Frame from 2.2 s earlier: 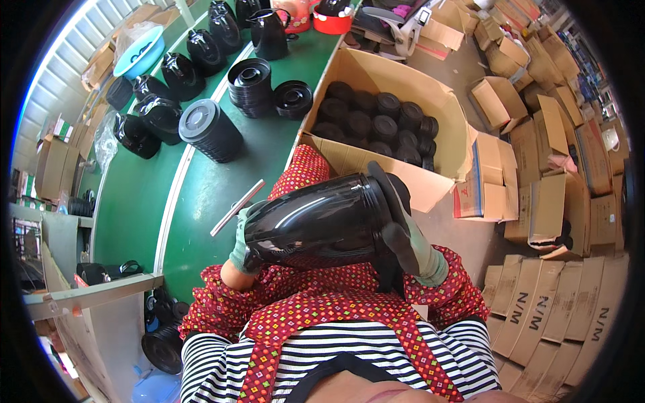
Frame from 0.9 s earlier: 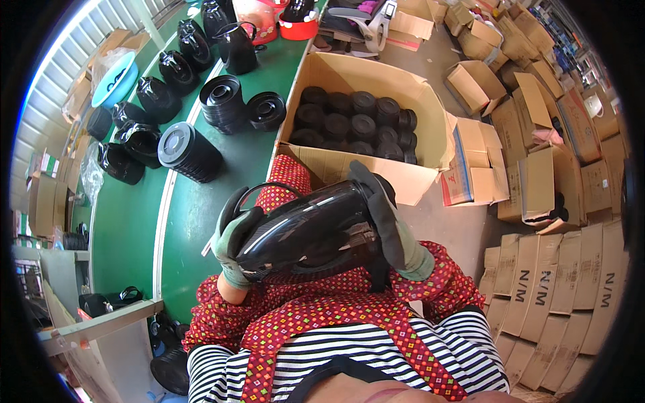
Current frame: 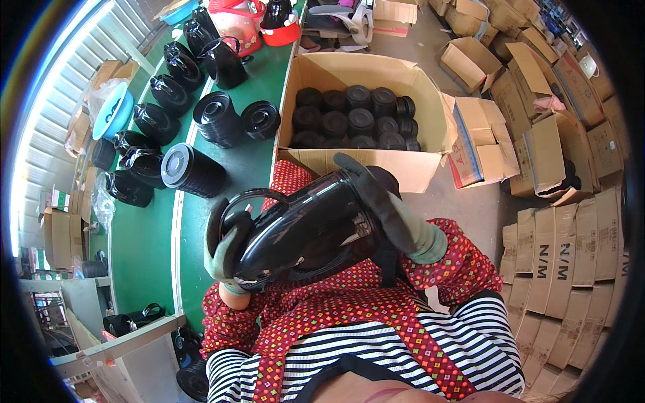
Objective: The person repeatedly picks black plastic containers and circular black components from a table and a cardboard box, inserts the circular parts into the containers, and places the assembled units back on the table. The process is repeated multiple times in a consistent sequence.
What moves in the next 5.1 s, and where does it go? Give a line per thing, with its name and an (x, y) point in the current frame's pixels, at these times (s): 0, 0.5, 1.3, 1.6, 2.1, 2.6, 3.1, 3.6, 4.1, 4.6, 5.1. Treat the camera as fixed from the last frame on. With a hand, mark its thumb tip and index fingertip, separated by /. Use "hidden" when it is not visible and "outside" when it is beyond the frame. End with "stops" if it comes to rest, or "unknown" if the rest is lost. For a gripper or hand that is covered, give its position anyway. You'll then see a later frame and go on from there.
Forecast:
black plastic thermos jug: (305, 230) (295, 236) (299, 231) (342, 220) (326, 207) (288, 251) (269, 251) (278, 267) (275, 249) (291, 255) (297, 247)
round black base cap: (375, 207) (351, 213) hidden hidden hidden hidden hidden (336, 247) hidden hidden hidden
left hand: (265, 230)/(241, 218) (289, 249)/(270, 221) (287, 184)/(273, 151) (330, 171)/(334, 140) (296, 206)/(315, 188) (239, 244)/(230, 227) (215, 258)/(220, 239) (218, 257)/(241, 236) (243, 237)/(231, 220) (288, 293)/(282, 243) (293, 284)/(296, 248)
right hand: (361, 176)/(338, 156) (342, 231)/(330, 177) (336, 186)/(312, 170) (376, 218)/(373, 170) (349, 197)/(340, 177) (330, 251)/(316, 179) (329, 272)/(283, 202) (345, 293)/(303, 241) (306, 242)/(294, 192) (325, 270)/(286, 244) (326, 274)/(292, 234)

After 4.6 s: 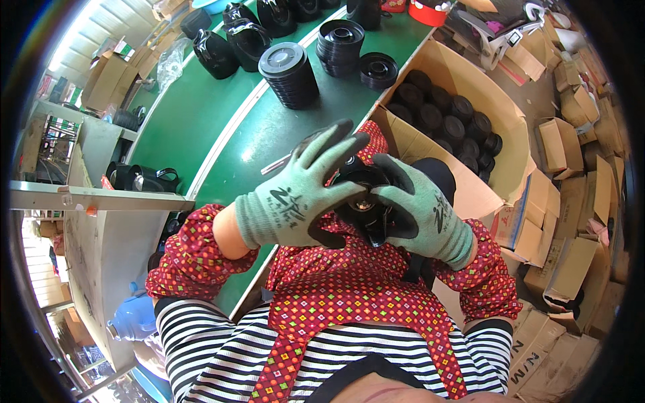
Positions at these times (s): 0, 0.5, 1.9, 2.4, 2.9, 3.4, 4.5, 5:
black plastic thermos jug: (363, 201) (375, 198) hidden (396, 228) (388, 208) (412, 170) (415, 200) (408, 195)
metal T-handle wrench: (278, 164) hidden hidden hidden (348, 123) (424, 109) (401, 149) (399, 152)
round black base cap: hidden hidden hidden hidden (391, 173) (414, 159) (414, 190) (407, 185)
left hand: (333, 235)/(365, 184) (340, 230)/(369, 197) (479, 222)/(509, 203) (394, 139)/(405, 113) (325, 155)/(322, 125) (417, 104)/(407, 97) (401, 194)/(406, 193) (436, 170)/(432, 123)
right hand: (380, 234)/(370, 188) (379, 238)/(383, 182) (403, 171)/(415, 171) (395, 179)/(406, 173) (391, 196)/(405, 169) (408, 124)/(402, 109) (396, 169)/(397, 148) (396, 170)/(391, 139)

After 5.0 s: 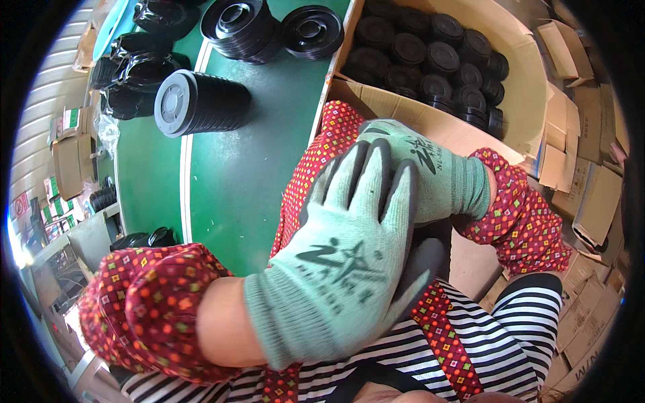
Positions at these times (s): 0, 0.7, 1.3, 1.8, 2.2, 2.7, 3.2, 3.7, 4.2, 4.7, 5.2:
black plastic thermos jug: (383, 260) (369, 254) (369, 254) (361, 226) (251, 178) (157, 141) (150, 112) stops
black plastic thermos jug: (149, 241) (149, 241) (149, 241) (149, 241) (149, 241) (149, 241) (149, 241) (142, 229) (199, 209) (299, 259) (240, 223)
metal T-handle wrench: (365, 194) (366, 192) (332, 118) (266, 169) (265, 174) (264, 180) stops
round black base cap: (381, 243) (364, 239) (364, 239) (419, 213) hidden hidden hidden hidden hidden hidden hidden
round black base cap: (174, 103) (174, 103) (174, 103) (174, 103) (174, 103) (174, 103) (174, 103) (174, 103) (174, 103) (174, 103) (187, 92)
left hand: (412, 254)/(407, 159) (331, 229)/(355, 153) (293, 150)/(297, 136) (272, 185)/(251, 161) (245, 253)/(240, 219) (167, 158)/(170, 153) (159, 147)/(139, 161) (151, 220)/(143, 229) (245, 237)/(227, 230) (292, 238)/(303, 197) (235, 215)/(241, 185)
right hand: (367, 218)/(352, 172) (372, 228)/(381, 171) (393, 228)/(410, 146) (425, 177)/(423, 148) (306, 114)/(276, 121) (285, 145)/(281, 132) (283, 139)/(281, 132) (273, 143)/(273, 131) (208, 199)/(230, 159) (337, 277)/(292, 197) (194, 123)/(175, 79)

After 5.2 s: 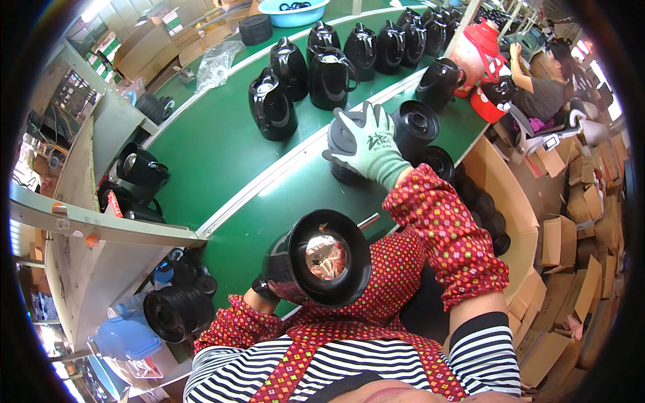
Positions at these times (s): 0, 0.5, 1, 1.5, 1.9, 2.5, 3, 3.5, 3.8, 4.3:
black plastic thermos jug: (314, 260) (323, 256) (373, 295) (408, 308) (408, 308) (403, 296) (401, 303) (405, 281) (406, 280) (421, 303)
round black base cap: (349, 133) (376, 225) (440, 308) (468, 327) (469, 328) (465, 317) (457, 324) (455, 296) hidden hidden
left hand: (312, 251)/(328, 231) (321, 253)/(343, 240) (366, 291)/(375, 263) (370, 297)/(377, 254) (362, 276)/(364, 244) (362, 280)/(366, 232) (387, 298)/(404, 258) (354, 234)/(375, 224) (390, 248)/(394, 228) (381, 326)/(423, 290)
right hand: (329, 157)/(341, 113) (367, 255)/(379, 185) (419, 341)/(447, 268) (464, 345)/(472, 273) (490, 324)/(467, 263) (454, 334)/(472, 272) (421, 353)/(456, 301) (465, 282)/(458, 255) (441, 286)/(454, 254) (412, 326)/(430, 296)

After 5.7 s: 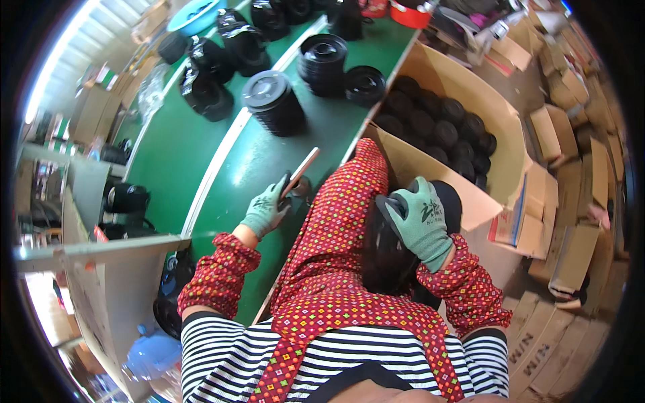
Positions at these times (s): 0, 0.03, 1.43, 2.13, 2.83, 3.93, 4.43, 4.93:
black plastic thermos jug: (388, 247) (388, 247) hidden hidden (398, 215) (398, 214) (321, 169) (186, 136)
metal T-handle wrench: (299, 175) (297, 176) hidden hidden (399, 177) (294, 180) (261, 192) (261, 192)
round black base cap: (395, 209) (394, 208) hidden hidden (395, 199) (440, 206) hidden hidden
left hand: (289, 204)/(283, 170) (287, 203)/(285, 173) (440, 238)/(461, 196) (441, 203)/(439, 147) (372, 193)/(391, 168) (296, 206)/(278, 170) (295, 235)/(291, 213) (185, 148)/(190, 150)
right hand: (392, 203)/(401, 197) (386, 206)/(395, 197) (392, 180)/(383, 163) (390, 186)/(384, 164) (413, 194)/(407, 158) (433, 185)/(434, 171) (349, 147)/(331, 141) (323, 186)/(314, 164)

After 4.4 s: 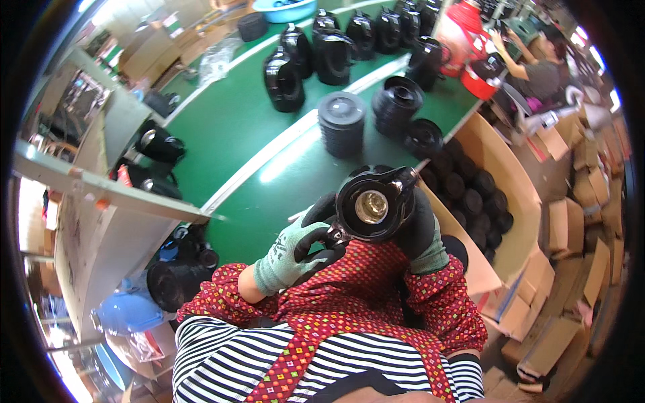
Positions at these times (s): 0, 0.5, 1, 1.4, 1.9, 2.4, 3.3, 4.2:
black plastic thermos jug: (376, 204) (248, 120) (246, 84) stops
black plastic thermos jug: (159, 143) (159, 143) (159, 143) (155, 139) (209, 130) (339, 196) (299, 222) (362, 241)
round black base cap: (341, 109) (341, 109) (341, 109) (341, 109) (341, 109) (341, 109) (336, 111) (422, 247)
left hand: (334, 254)/(337, 233) (242, 131)/(244, 134) (251, 83)/(245, 92) (172, 135)/(148, 138) (220, 143)/(208, 135) (310, 231)/(303, 196) (288, 215)/(308, 201) (357, 240)/(373, 218)
right hand: (400, 191)/(384, 180) (360, 216)/(360, 194) (363, 214)/(362, 197) (359, 215)/(358, 199) (339, 203)/(350, 167) (358, 194)/(348, 182) (319, 130)/(331, 93) (405, 284)/(426, 210)

